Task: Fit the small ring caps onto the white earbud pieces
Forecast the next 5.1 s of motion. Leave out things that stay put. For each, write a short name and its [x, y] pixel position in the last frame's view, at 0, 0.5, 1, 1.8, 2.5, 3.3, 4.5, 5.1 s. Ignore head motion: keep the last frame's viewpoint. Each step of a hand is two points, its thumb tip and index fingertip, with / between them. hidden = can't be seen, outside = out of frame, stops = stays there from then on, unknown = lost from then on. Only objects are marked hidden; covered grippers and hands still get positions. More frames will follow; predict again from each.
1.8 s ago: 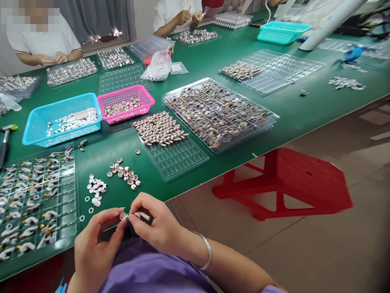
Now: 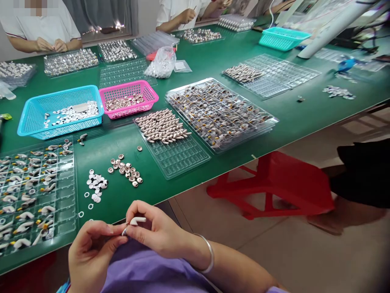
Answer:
white earbud piece: [136, 221] [135, 219] [132, 220] [158, 199] [144, 214] [141, 219] [141, 220] [139, 222]
small white ring: [124, 231] [122, 222] [123, 218] [150, 199] hidden hidden hidden hidden
round rose-gold earbud cap: hidden hidden hidden [131, 176] [130, 215] [130, 221] [130, 224] [130, 230]
left hand: [125, 236]/[110, 235] [120, 226]/[108, 226] [124, 218]/[110, 219] [131, 178]/[133, 179] [129, 223]/[127, 209] [132, 229]/[127, 219] [127, 230]/[131, 220] [124, 231]/[133, 223]
right hand: [123, 233]/[132, 225] [126, 229]/[127, 218] [125, 229]/[131, 222] [153, 198]/[154, 200] [137, 218]/[138, 219] [134, 224]/[137, 224] [134, 225]/[137, 225] [129, 231]/[132, 230]

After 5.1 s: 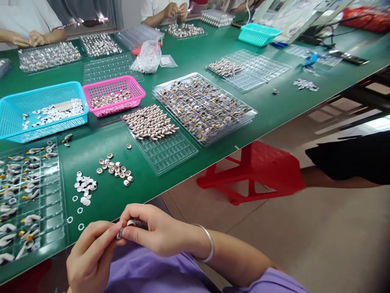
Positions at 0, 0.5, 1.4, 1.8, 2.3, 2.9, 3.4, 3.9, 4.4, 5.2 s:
white earbud piece: [129, 225] [128, 230] [119, 232] [129, 230] [117, 234] [127, 237] [131, 238] [124, 234] [130, 233] [128, 240]
round rose-gold earbud cap: [120, 234] [121, 238] [115, 234] [117, 240] [113, 235] [127, 237] [132, 237] [121, 234] [130, 231] [128, 239]
left hand: [115, 236]/[123, 227] [111, 238]/[123, 233] [110, 235]/[117, 224] [111, 238]/[120, 231] [112, 237]/[117, 225] [123, 238]/[125, 229] [127, 237]/[127, 233] [126, 236]/[125, 235] [115, 245]/[123, 240] [114, 249]/[127, 246]
right hand: [118, 235]/[122, 233] [113, 246]/[122, 236] [114, 235]/[118, 233] [114, 242]/[120, 234] [113, 236]/[114, 235] [130, 241]/[119, 237] [131, 248]/[124, 242] [124, 244]/[111, 230] [128, 251]/[128, 225] [127, 260]/[131, 236]

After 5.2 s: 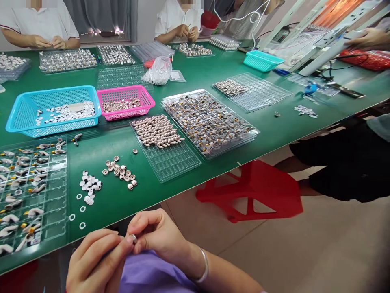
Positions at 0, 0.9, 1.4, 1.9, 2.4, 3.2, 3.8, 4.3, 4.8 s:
white earbud piece: [133, 239] [132, 242] [130, 241] [128, 238] [127, 238] [128, 235] stops
round rose-gold earbud cap: [133, 238] [132, 242] [130, 240] [125, 239] [125, 238] [122, 234] [119, 231] [120, 237] [119, 233]
left hand: [119, 247]/[132, 245] [115, 251]/[128, 248] [117, 246]/[125, 245] [124, 243]/[125, 237] [123, 247]/[125, 234] [119, 238]/[129, 240] [118, 235]/[119, 229] [116, 245]/[117, 237] [118, 240]/[118, 231]
right hand: [131, 259]/[136, 235] [128, 267]/[134, 238] [129, 263]/[129, 236] [123, 246]/[121, 238] [124, 242]/[127, 238] [121, 250]/[125, 245] [131, 244]/[125, 230] [129, 249]/[130, 227] [128, 248]/[128, 227]

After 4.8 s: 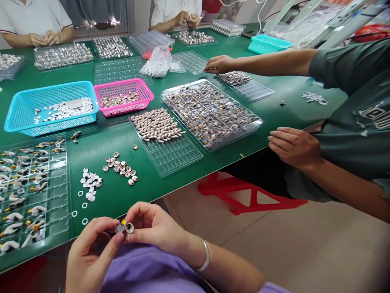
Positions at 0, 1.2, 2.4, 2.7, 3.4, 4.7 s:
round rose-gold earbud cap: [119, 229] [126, 218] [127, 221] [126, 232] [124, 232] [123, 229]
left hand: [119, 235]/[119, 227] [121, 230]/[122, 227] [122, 236]/[123, 232] [126, 236]/[122, 237] [126, 233]/[120, 236] [123, 237]/[121, 224]
right hand: [129, 243]/[129, 222] [127, 246]/[126, 225] [125, 246]/[125, 225] [123, 249]/[126, 231] [124, 243]/[124, 233] [131, 231]/[127, 227]

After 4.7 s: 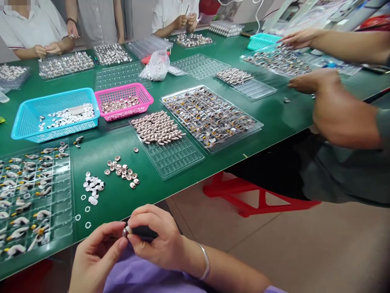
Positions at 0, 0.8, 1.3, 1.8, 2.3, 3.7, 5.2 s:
white earbud piece: [128, 231] [125, 232] [123, 232] [121, 231] [125, 232] [126, 240] [127, 245]
round rose-gold earbud cap: [125, 232] [123, 232] [121, 231] [119, 231] [123, 232] [125, 240] [125, 245]
right hand: [132, 234]/[129, 230] [129, 238]/[124, 237] unknown

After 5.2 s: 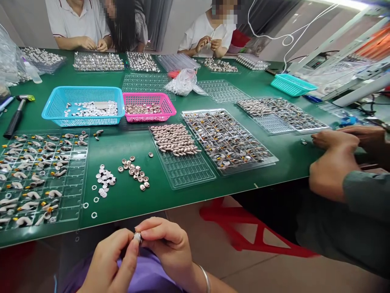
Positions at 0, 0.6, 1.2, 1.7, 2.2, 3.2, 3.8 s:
white earbud piece: [138, 238] [139, 235] [139, 236] [138, 237] [146, 249] [142, 229] [143, 235]
round rose-gold earbud cap: [137, 237] [138, 234] [138, 235] [137, 235] [145, 246] [141, 229] [142, 234]
left hand: [139, 240]/[136, 265] [139, 242]/[142, 259] [139, 243]/[143, 258] [136, 244]/[139, 264] [151, 249]/[143, 282] unknown
right hand: [140, 242]/[142, 239] [141, 239]/[141, 236] [141, 237]/[138, 239] [140, 242]/[138, 242] [155, 267]/[146, 243] [145, 248]/[143, 226] [142, 247]/[147, 233]

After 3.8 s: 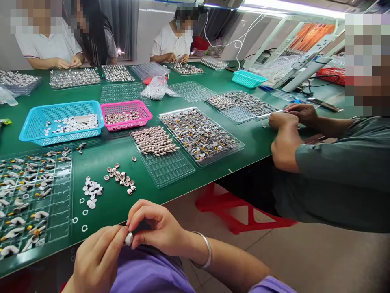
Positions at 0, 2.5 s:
right hand: [127, 251]/[132, 237] [154, 151]/[151, 153]

